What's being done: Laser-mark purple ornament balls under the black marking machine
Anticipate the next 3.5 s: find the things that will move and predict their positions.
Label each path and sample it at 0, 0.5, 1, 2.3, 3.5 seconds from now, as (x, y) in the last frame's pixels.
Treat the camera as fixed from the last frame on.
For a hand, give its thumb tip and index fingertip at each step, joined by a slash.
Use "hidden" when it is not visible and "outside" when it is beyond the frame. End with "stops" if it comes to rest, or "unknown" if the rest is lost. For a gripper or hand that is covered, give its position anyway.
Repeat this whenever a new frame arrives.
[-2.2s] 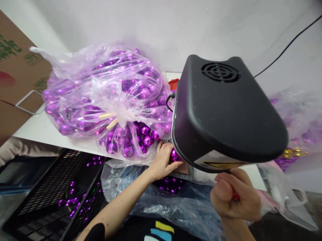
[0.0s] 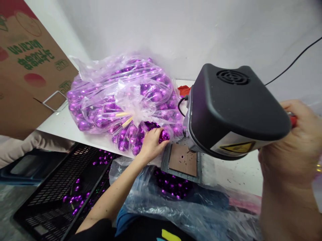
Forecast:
purple ornament ball: (164, 137) (167, 157) (180, 156) (183, 153) (184, 156)
red-handled machine lever: (291, 120) (291, 119) (292, 119) (293, 119) (254, 193)
left hand: (168, 141)/(165, 129) (163, 152)/(170, 150) (187, 162)/(182, 147) (188, 159)/(187, 150) (192, 163)/(190, 152)
right hand: (257, 110)/(257, 117) (263, 104)/(258, 116) (267, 104)/(256, 115) (269, 104)/(256, 115) (233, 178)/(228, 169)

